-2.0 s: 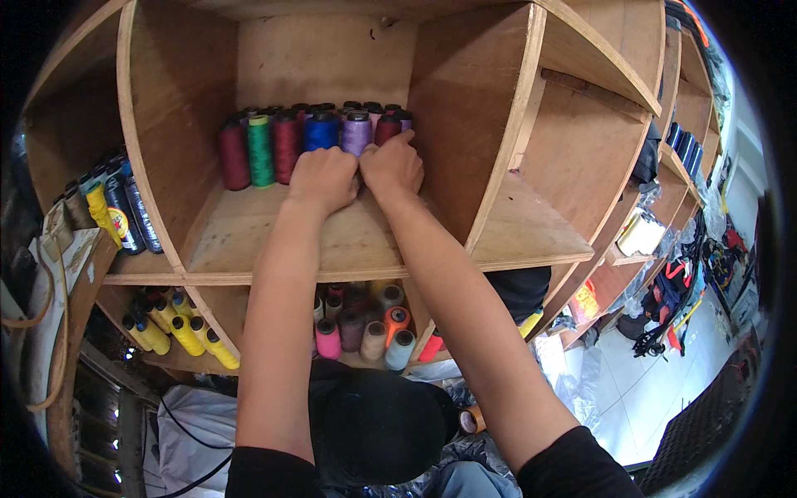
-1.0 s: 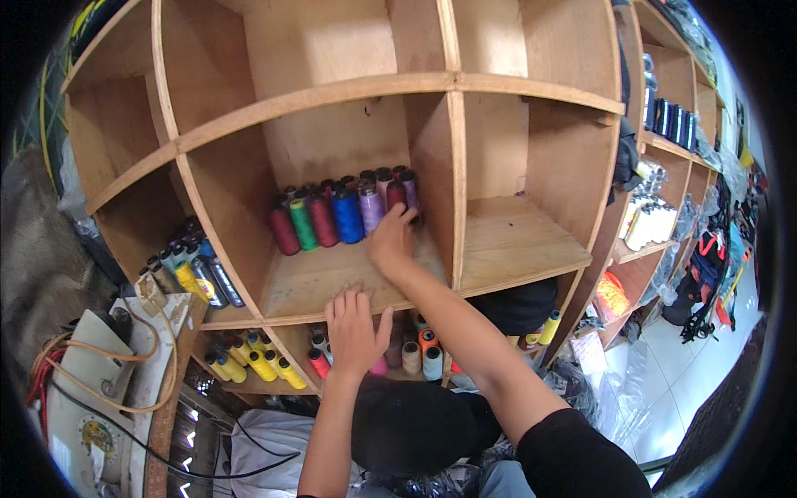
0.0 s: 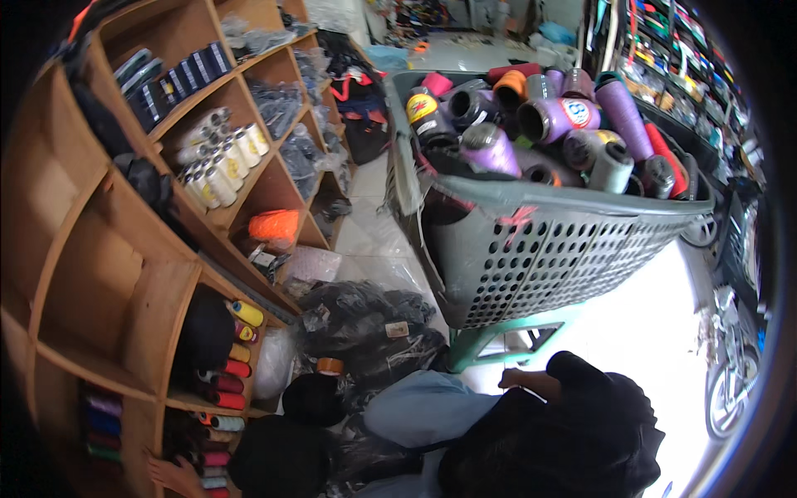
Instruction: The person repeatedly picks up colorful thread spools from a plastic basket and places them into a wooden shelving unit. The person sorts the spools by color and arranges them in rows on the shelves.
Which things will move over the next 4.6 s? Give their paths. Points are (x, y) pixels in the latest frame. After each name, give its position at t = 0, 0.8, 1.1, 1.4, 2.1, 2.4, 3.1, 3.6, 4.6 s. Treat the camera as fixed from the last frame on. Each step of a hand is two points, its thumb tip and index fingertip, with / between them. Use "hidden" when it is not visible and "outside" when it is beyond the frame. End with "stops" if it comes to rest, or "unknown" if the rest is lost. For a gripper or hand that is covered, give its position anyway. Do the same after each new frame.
slim light purple thread spool: hidden (583, 111) (583, 111) (583, 111) (583, 111) (583, 111) (581, 112) (593, 80) (566, 80)
teal thread spool: hidden (610, 118) (610, 118) (610, 118) (624, 91) (632, 76) (656, 36) stops
left hand: (174, 462)/(142, 455) outside outside/(336, 493) (457, 278)/(414, 234) (571, 219)/(533, 151) (559, 226)/(527, 163) (587, 227)/(557, 192) (582, 236)/(556, 193) (577, 244)/(550, 196)
right hand: (496, 388)/(505, 388) (616, 351)/(615, 348) (641, 313)/(640, 317) (662, 215)/(660, 213) (603, 175)/(590, 139) (599, 176)/(588, 140) (576, 139)/(574, 122) (590, 104)/(590, 102) (548, 89)/(547, 87)

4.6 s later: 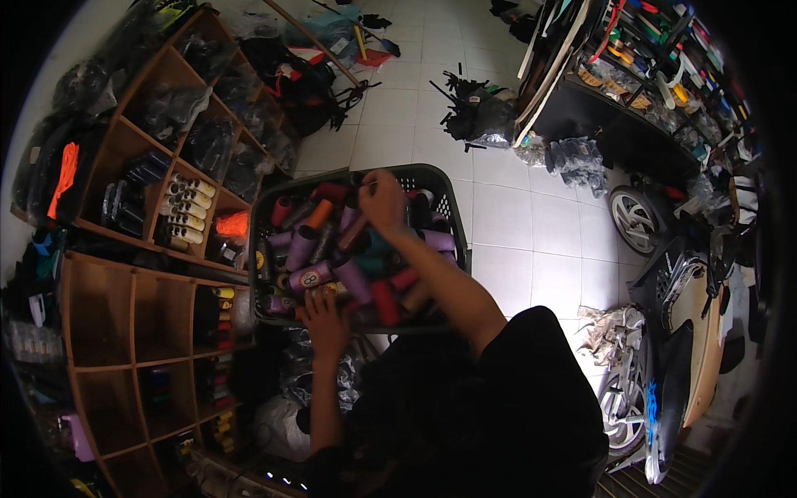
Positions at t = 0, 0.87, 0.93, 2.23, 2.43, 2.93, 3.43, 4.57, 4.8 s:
light grey thread spool with yellow label: hidden hidden hidden hidden hidden hidden (457, 196) (344, 334) (347, 331)
slim light purple thread spool: (371, 189) hidden hidden hidden hidden hidden (348, 222) stops
left hand: (345, 313)/(329, 290) (345, 314)/(328, 293) (345, 314)/(328, 292) (346, 309)/(329, 289) (346, 310)/(329, 290) (347, 309)/(331, 289) (344, 305)/(331, 286) (340, 318)/(337, 310) (343, 315)/(340, 308)
right hand: (363, 188)/(367, 181) (408, 201)/(427, 196) (408, 201)/(428, 196) (416, 197)/(423, 188) (417, 197)/(421, 187) (421, 202)/(426, 189) (454, 206)/(450, 215) (365, 247)/(361, 233) (366, 242)/(364, 212)

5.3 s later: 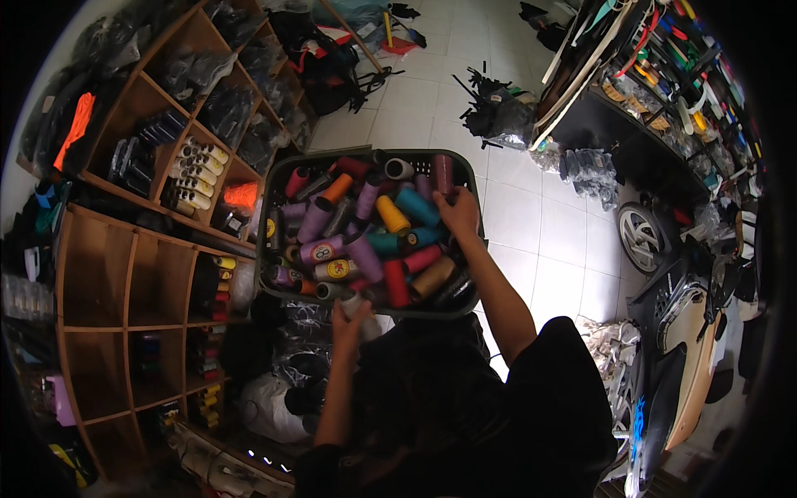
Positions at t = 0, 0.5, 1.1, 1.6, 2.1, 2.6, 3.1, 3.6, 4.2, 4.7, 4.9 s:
light grey thread spool with yellow label: (361, 316) (347, 320) (314, 331) (321, 329) (339, 321) (355, 310) (357, 308) stops
dark grey thread spool: hidden hidden (399, 248) (440, 166) stops
left hand: (365, 304)/(353, 295) (344, 305)/(336, 300) (306, 315)/(301, 312) (316, 315)/(307, 307) (339, 308)/(328, 302) (338, 294)/(342, 285) (349, 292)/(343, 281) (361, 293)/(348, 278) (363, 287)/(355, 276) (360, 296)/(350, 282) (359, 296)/(351, 283)
right hand: (438, 198)/(453, 192) (382, 291)/(368, 275) (384, 261)/(396, 236) (446, 166)/(463, 157) (371, 225)/(372, 221) (362, 229)/(367, 233) (361, 229)/(366, 224) (363, 225)/(369, 220) (363, 227)/(366, 222) (357, 230)/(373, 213) (359, 226)/(375, 207)

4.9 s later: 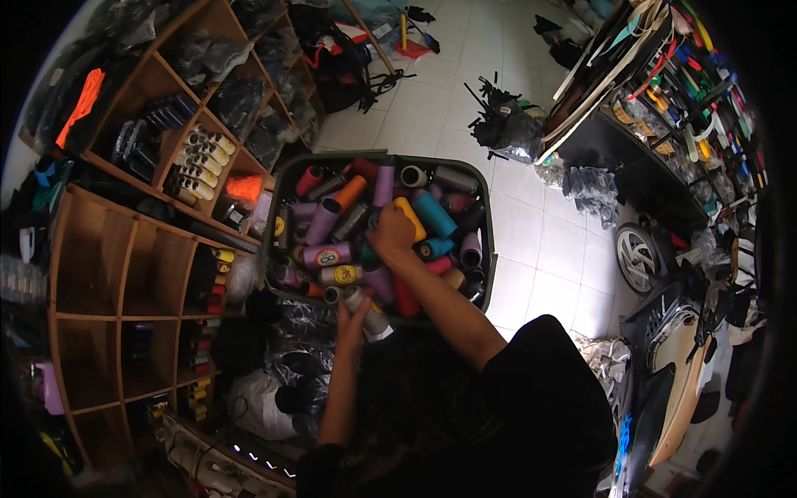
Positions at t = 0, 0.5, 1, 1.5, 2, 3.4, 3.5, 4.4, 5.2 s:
light grey thread spool with yellow label: (369, 314) (361, 319) (381, 299) (378, 291) (395, 279) (374, 268) (374, 268) (379, 282) (319, 287)
navy blue thread spool: hidden (427, 233) (417, 260) (414, 259) (468, 266) (474, 270) (473, 269) (448, 261) (347, 211)
left hand: (366, 301)/(358, 287) (357, 303)/(356, 295) (392, 282)/(381, 271) (395, 276)/(376, 270) (423, 286)/(408, 270) (369, 252)/(369, 244) (368, 253)/(368, 243) (375, 273)/(381, 260) (303, 274)/(319, 269)
right hand: (370, 231)/(388, 213) (434, 236)/(456, 227) (430, 267)/(444, 251) (428, 271)/(443, 261) (471, 243)/(476, 233) (479, 239)/(458, 248) (479, 242)/(457, 249) (446, 252)/(447, 240) (359, 231)/(356, 201)

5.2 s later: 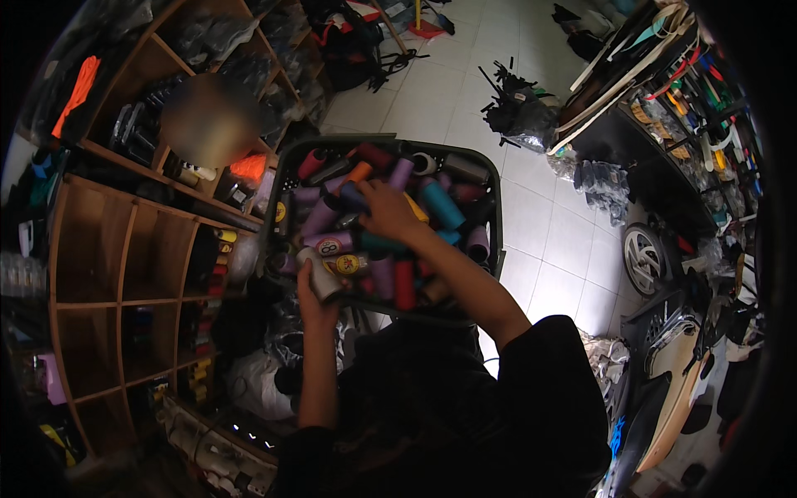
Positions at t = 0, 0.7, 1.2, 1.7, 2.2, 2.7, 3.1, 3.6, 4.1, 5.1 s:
light grey thread spool with yellow label: (320, 275) (333, 270) (358, 259) (343, 261) (337, 266) (278, 343) (252, 418) (235, 421) (250, 379) (156, 337)
lavender thread spool: (478, 243) hidden hidden (468, 248) (459, 229) (312, 335) (256, 358) (230, 367) (235, 313) (155, 319)
navy blue thread spool: (352, 197) (373, 199) (373, 199) (373, 199) (373, 199) (373, 199) (373, 199) (373, 199) hidden hidden
left hand: (304, 261)/(320, 256) (334, 273)/(320, 254) (360, 262)/(350, 244) (324, 256)/(346, 248) (317, 259)/(348, 253) (261, 344)/(281, 324) (244, 419)/(253, 402) (229, 421)/(236, 412) (247, 379)/(248, 373) (160, 332)/(152, 346)
right hand: (364, 218)/(362, 186) (467, 247)/(467, 238) (459, 250)/(459, 245) (462, 248)/(465, 233) (474, 219)/(477, 213) (298, 298)/(301, 315) (244, 340)/(255, 342) (223, 354)/(231, 352) (236, 309)/(236, 298) (154, 319)/(148, 307)

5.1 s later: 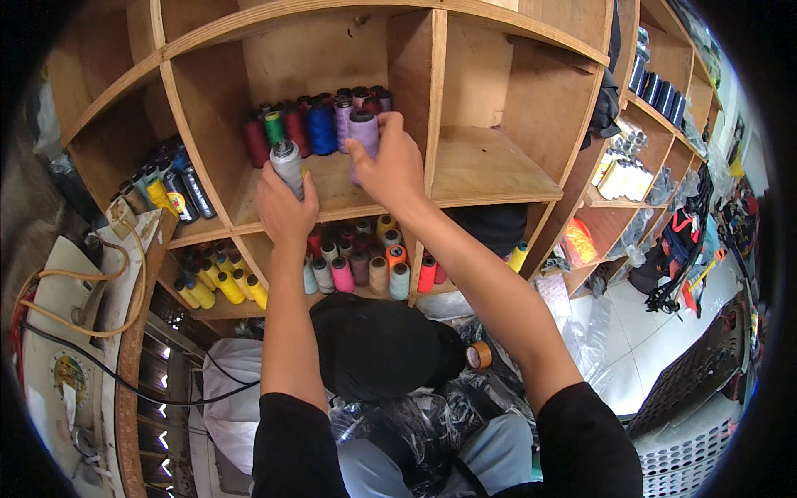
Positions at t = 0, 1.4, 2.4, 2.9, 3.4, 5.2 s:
light grey thread spool with yellow label: (289, 169) (282, 175) (263, 146) (256, 143) stops
lavender thread spool: (364, 142) (301, 138) (290, 141) (280, 143) stops
left hand: (306, 174)/(268, 160) (302, 180)/(255, 162) (277, 161)/(252, 134) (269, 165)/(254, 144) (282, 170)/(270, 169) (349, 381)/(335, 385)
right hand: (353, 144)/(379, 123) (296, 140)/(316, 111) (299, 170)/(311, 150) (303, 167)/(304, 152) (300, 171)/(298, 158) (394, 290)/(407, 251)

